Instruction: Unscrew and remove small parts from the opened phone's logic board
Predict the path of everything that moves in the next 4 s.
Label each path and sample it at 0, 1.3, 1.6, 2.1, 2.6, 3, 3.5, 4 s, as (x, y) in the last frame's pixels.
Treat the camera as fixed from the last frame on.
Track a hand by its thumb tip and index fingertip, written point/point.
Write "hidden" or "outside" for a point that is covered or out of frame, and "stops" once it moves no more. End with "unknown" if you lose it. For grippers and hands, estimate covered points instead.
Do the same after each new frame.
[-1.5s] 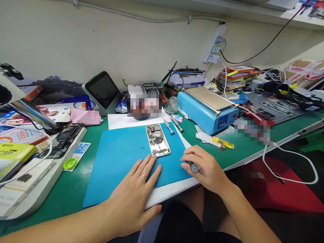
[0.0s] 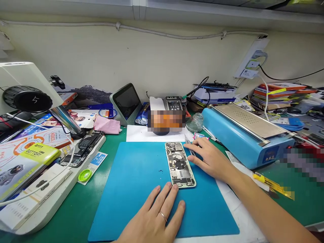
gray precision screwdriver: (202, 147) (202, 147) (202, 147) (212, 141) (225, 141) (227, 163) (220, 172) (219, 171)
left hand: (174, 223)/(183, 200) (178, 226)/(185, 201) (178, 229)/(186, 202) (178, 226)/(185, 201) (178, 226)/(186, 201) (178, 224)/(184, 200) (174, 227)/(186, 204) (175, 229)/(186, 205)
right hand: (188, 156)/(182, 146) (197, 127)/(194, 126) (204, 146)/(200, 143) (206, 141)/(203, 140) (223, 136)/(223, 136) (227, 149)/(221, 141) (209, 169)/(211, 149) (212, 174)/(212, 148)

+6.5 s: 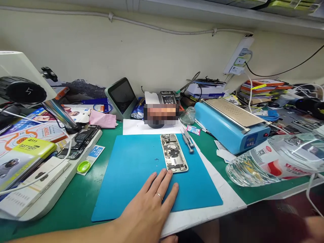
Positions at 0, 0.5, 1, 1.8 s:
gray precision screwdriver: hidden hidden (192, 140) (116, 118)
clear water bottle with red and white label: (276, 159) (276, 159) (198, 112) (106, 106)
left hand: (172, 235)/(179, 185) (180, 235)/(178, 183) (178, 232)/(175, 180) (171, 205)/(175, 180)

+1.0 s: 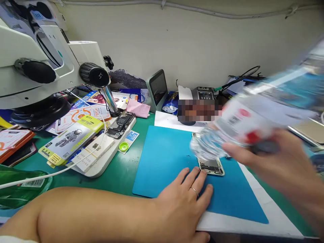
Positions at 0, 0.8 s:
gray precision screwdriver: (259, 148) (153, 110)
clear water bottle with red and white label: (251, 116) (148, 97)
left hand: (216, 237)/(213, 185) (206, 208)/(211, 185)
right hand: (221, 144)/(232, 142) (139, 112)/(149, 103)

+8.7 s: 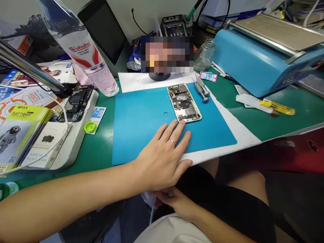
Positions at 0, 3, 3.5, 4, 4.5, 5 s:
gray precision screwdriver: hidden hidden hidden outside (231, 87) (224, 91)
clear plastic bag with a folded umbrella: (150, 200) outside outside outside stops
left hand: (192, 162)/(190, 133) (191, 160)/(201, 137) (191, 162)/(199, 134) (191, 162)/(197, 134) (191, 159)/(192, 135) (184, 149)/(192, 134)

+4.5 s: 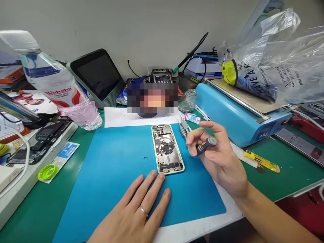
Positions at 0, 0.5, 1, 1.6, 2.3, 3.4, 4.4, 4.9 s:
gray precision screwdriver: (205, 146) (200, 144) (206, 155) (205, 161) (208, 158) (183, 173) (196, 191) (240, 199)
left hand: (167, 229)/(170, 189) (159, 210)/(170, 188) (165, 225)/(172, 192) (163, 222)/(171, 190) (163, 238)/(171, 191) outside/(168, 194) (162, 242)/(168, 194) (161, 241)/(169, 195)
right hand: (198, 146)/(198, 126) (188, 146)/(181, 142) (190, 152)/(184, 153) (190, 156)/(184, 157) (190, 154)/(184, 147) (180, 166)/(172, 157) (184, 176)/(177, 181) (220, 179)/(197, 165)

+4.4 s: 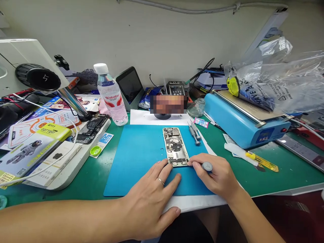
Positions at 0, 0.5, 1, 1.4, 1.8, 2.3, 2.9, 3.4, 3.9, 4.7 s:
dark gray precision screwdriver: (194, 134) (194, 134) (194, 134) (194, 134) (194, 132) (205, 124) (216, 124) (221, 130) (219, 137) (208, 130)
gray precision screwdriver: (202, 165) (229, 164) (184, 132) (186, 137) stops
left hand: (176, 208)/(180, 176) (175, 208)/(181, 177) (181, 213)/(182, 177) (182, 215)/(182, 178) (179, 212)/(182, 177) (182, 212)/(182, 177) (179, 208)/(181, 176) (180, 211)/(180, 177) (177, 208)/(181, 178) (176, 210)/(182, 177)
right hand: (194, 161)/(189, 164) (220, 160)/(204, 153) (193, 134)/(178, 132) (199, 128)/(194, 128) (192, 135)/(198, 138) (203, 125)/(202, 125) (213, 124)/(213, 123) (216, 127)/(217, 131) (209, 130)/(216, 144) (203, 128)/(202, 129)

